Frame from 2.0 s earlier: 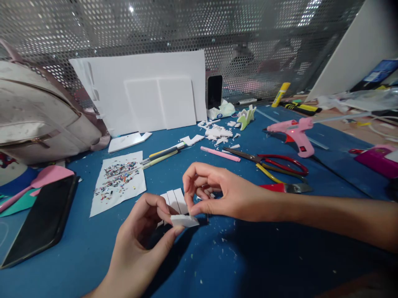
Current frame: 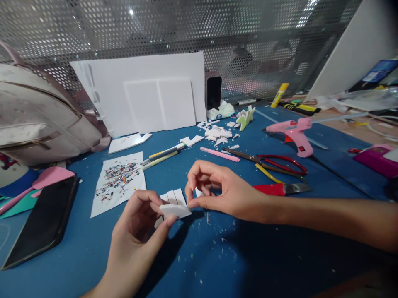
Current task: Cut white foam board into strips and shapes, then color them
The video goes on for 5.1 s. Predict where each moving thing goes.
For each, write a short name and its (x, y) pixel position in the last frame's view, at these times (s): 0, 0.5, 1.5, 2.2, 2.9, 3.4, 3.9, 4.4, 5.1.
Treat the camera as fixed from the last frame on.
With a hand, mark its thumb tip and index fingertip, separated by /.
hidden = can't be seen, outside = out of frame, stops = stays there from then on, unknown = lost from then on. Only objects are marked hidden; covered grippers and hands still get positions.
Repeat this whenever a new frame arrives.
white foam quarter-circle piece: (175, 211) (176, 212) (181, 217) (184, 224) (186, 229) (186, 227) (186, 226) (185, 224) (181, 211)
left hand: (173, 211)/(162, 207) (174, 213)/(162, 210) (179, 218)/(167, 213) (179, 222)/(169, 220) (181, 228)/(171, 225) (180, 225)/(170, 222) (180, 225)/(171, 221) (180, 222)/(170, 218) (180, 216)/(175, 196)
right hand: (185, 207)/(195, 190) (190, 208)/(193, 194) (222, 231)/(219, 234) (223, 242)/(212, 241) (227, 243)/(217, 246) (221, 135)/(220, 132) (225, 134)/(219, 133) (221, 134)/(221, 133) (185, 209)/(194, 222)

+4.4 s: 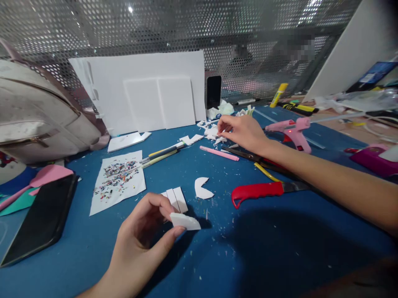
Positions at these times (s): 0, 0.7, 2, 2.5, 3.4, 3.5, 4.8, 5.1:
white foam quarter-circle piece: (185, 221) (180, 208) (176, 219) (178, 228) (178, 241) (165, 230) (127, 216) (118, 209)
left hand: (180, 219)/(171, 215) (180, 213)/(175, 194) (188, 228)/(172, 207) (189, 235)/(185, 207) (193, 246)/(182, 225) (176, 229)/(170, 208) (132, 221)/(129, 213) (122, 205)/(115, 224)
right hand: (221, 133)/(221, 132) (185, 207)/(194, 219) (188, 224)/(210, 226) (189, 219)/(208, 229) (193, 214)/(210, 229) (198, 208)/(208, 226) outside/(223, 286) outside/(224, 288)

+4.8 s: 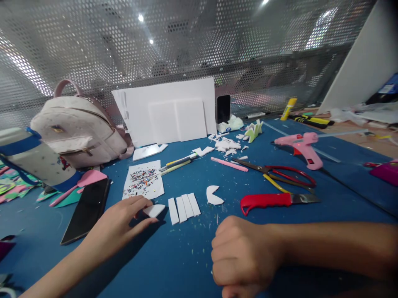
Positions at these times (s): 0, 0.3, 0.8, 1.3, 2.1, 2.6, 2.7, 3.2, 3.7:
white foam quarter-circle piece: (154, 211) (148, 205) (154, 216) (156, 214) stops
left hand: (156, 218)/(151, 212) (148, 203)/(141, 220) (144, 212)/(159, 210) (151, 224)/(161, 207) (153, 226)/(157, 191) (151, 218)/(159, 191) (154, 220)/(159, 190) (152, 217)/(159, 190) (161, 214)/(163, 189)

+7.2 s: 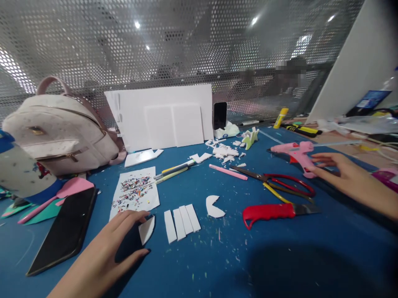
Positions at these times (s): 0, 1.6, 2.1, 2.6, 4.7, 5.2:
pink hot glue gun: (297, 154) (261, 144) (261, 144) (261, 144) (266, 147) (268, 146)
left hand: (146, 244)/(148, 216) (153, 224)/(162, 207) (223, 165)/(225, 156) stops
right hand: (305, 159)/(312, 158) (260, 148)/(268, 157) unknown

